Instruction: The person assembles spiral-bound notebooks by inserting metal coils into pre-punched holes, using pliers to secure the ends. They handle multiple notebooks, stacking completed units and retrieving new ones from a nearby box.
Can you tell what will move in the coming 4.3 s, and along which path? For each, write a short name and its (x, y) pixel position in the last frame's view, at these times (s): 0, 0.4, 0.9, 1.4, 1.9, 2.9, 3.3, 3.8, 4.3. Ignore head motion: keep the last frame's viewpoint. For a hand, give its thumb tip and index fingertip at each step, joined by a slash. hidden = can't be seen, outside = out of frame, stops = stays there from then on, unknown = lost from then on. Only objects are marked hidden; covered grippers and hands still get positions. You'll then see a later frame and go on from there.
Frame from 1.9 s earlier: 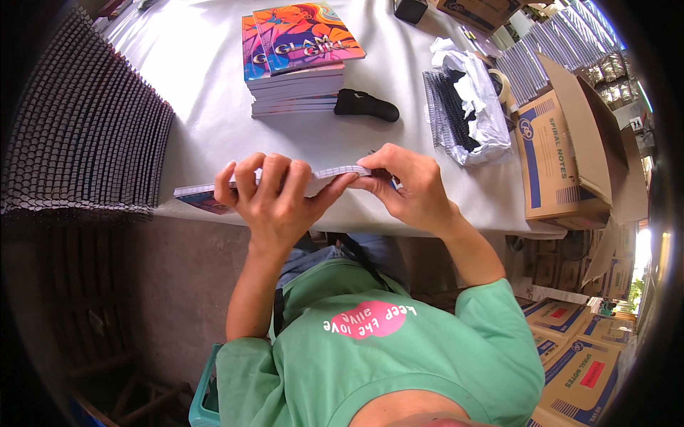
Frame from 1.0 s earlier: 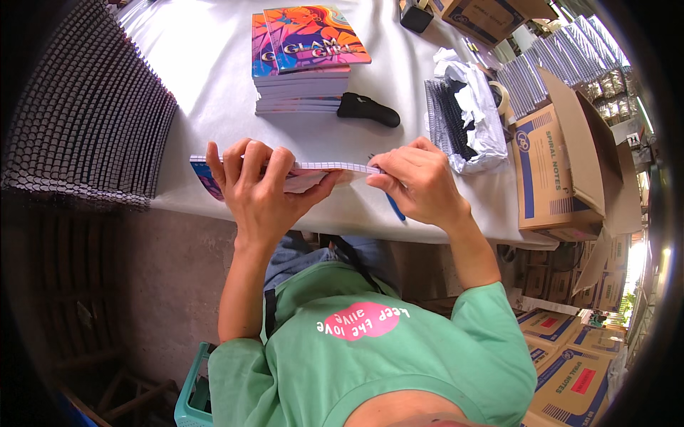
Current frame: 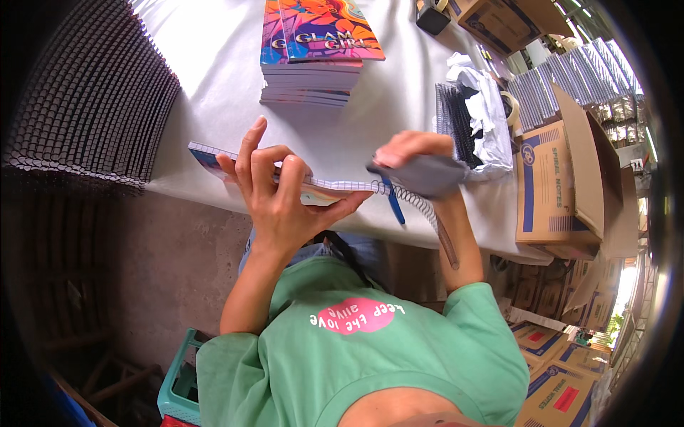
Glam Girl notebook: (291, 184) (293, 180) (285, 176) (299, 167) (302, 170) (310, 180) (313, 179) (312, 173) (320, 108)
black spiral coil: (427, 213) (419, 218) (406, 202) (393, 177) (378, 171) (344, 173) (330, 166) (324, 157) (327, 98)
black rubber pad tool: (421, 174) (373, 155) (420, 186) (397, 100) (401, 149) (299, 107) (257, 127) (399, 111) (388, 116)
blue-handled pliers: (392, 197) (392, 197) (392, 197) (392, 197) (392, 197) (392, 197) (392, 197) (392, 197) (382, 177)
left hand: (355, 182)/(307, 181) (359, 193)/(304, 174) (359, 194)/(288, 136) (304, 168)/(245, 146) (316, 172)/(254, 148) (292, 167)/(217, 140) (297, 178)/(216, 138) (249, 135)/(246, 138) (304, 149)/(282, 122)
right hand: (411, 180)/(399, 177) (375, 156)/(365, 152) (373, 165)/(364, 162) (378, 140)/(372, 108) (350, 140)/(334, 132) (295, 125)/(275, 108) (280, 125)/(256, 117) (412, 123)/(412, 101) (380, 198)/(385, 168)

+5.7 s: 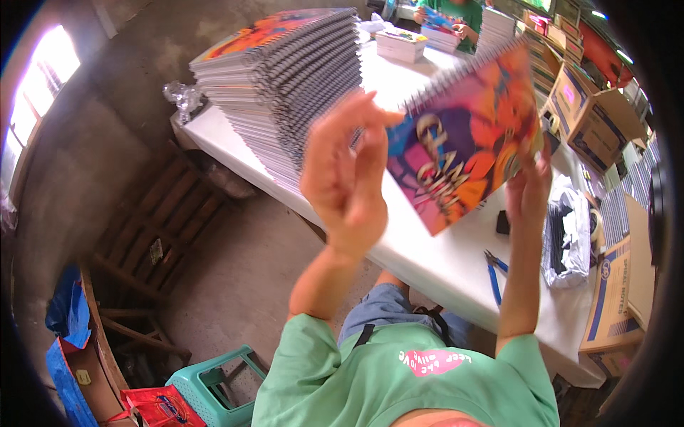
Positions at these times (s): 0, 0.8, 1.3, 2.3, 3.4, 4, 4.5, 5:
Glam Girl notebook: (465, 144) (259, 40) (262, 31) (262, 31) hidden hidden hidden hidden
Glam Girl notebook: (478, 145) (478, 145) (478, 145) (492, 139) (444, 230) stops
black spiral coil: (460, 73) (298, 41) (290, 36) hidden (485, 276) (517, 250) (516, 261) (513, 253)
left hand: (378, 132)/(352, 85) (190, 52)/(204, 49) (119, 116)/(118, 100) (461, 137)/(445, 124) (467, 237)/(476, 217) (478, 248)/(462, 240) (485, 254)/(468, 236) (488, 255)/(465, 243)
right hand: (522, 146)/(530, 125) (319, 8)/(326, 1) (431, 44)/(445, 35) (508, 155)/(513, 152) (477, 285)/(503, 235) (519, 255)/(514, 240) (504, 259)/(501, 248) (510, 248)/(504, 242)

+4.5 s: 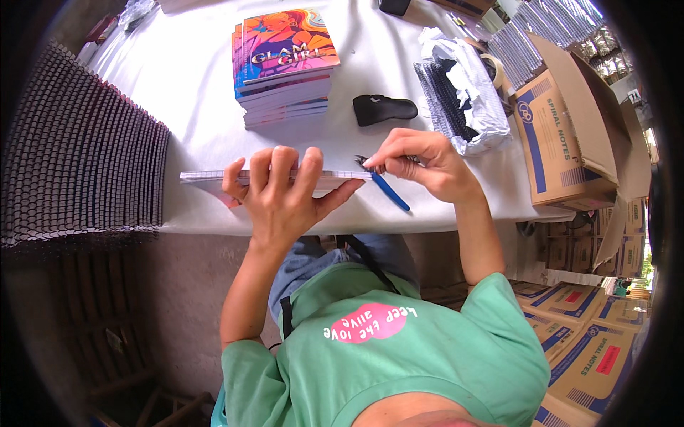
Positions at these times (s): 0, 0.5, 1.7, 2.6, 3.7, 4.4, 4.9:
Glam Girl notebook: (276, 180) (279, 180) (288, 189) (289, 187) (289, 193) (281, 182) (293, 183)
black spiral coil: (401, 163) (392, 156) (375, 196) (389, 177) (433, 199) (411, 203) (386, 184)
black rubber pad tool: (384, 109) (384, 109) (384, 109) (384, 109) (429, 181) (359, 167) (362, 136)
left hand: (352, 173)/(312, 167) (357, 172)/(313, 178) (332, 207)/(324, 201) (357, 188)/(323, 165) (367, 196)/(321, 195) (367, 196)/(305, 149) (332, 186)/(267, 155)
right hand: (382, 168)/(369, 159) (383, 152)/(370, 148) (387, 194)/(373, 189) (382, 193)/(382, 167) (413, 164)/(397, 159) (376, 167)/(359, 168) (363, 151)/(345, 137)

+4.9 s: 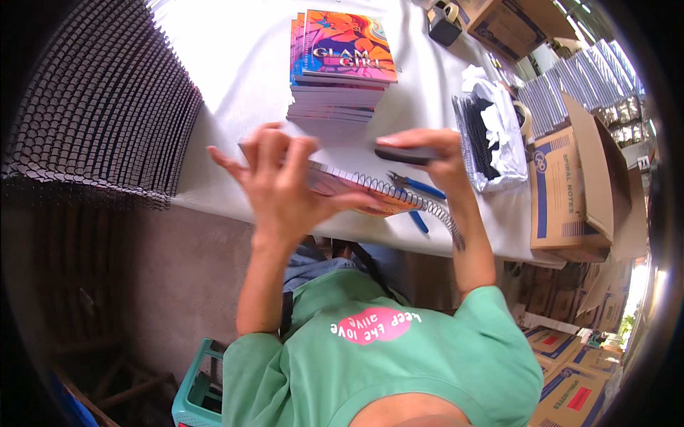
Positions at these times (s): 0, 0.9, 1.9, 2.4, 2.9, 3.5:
Glam Girl notebook: (333, 184) (343, 186) (339, 184) (345, 158) (353, 211) (353, 202)
black spiral coil: (422, 203) (391, 177) (367, 171) (369, 128) (387, 206) (373, 195)
black rubber pad tool: (408, 154) (384, 131) (327, 117) (339, 145) (476, 124) (315, 160)
left hand: (372, 195)/(319, 150) (351, 188)/(290, 153) (324, 170)/(260, 143) (319, 165)/(295, 156) (325, 190)/(296, 162) (329, 190)/(273, 162)
right hand: (406, 168)/(395, 151) (373, 142)/(351, 129) (356, 119)/(338, 97) (340, 167)/(343, 132) (498, 154)/(462, 114) (351, 164)/(322, 154)

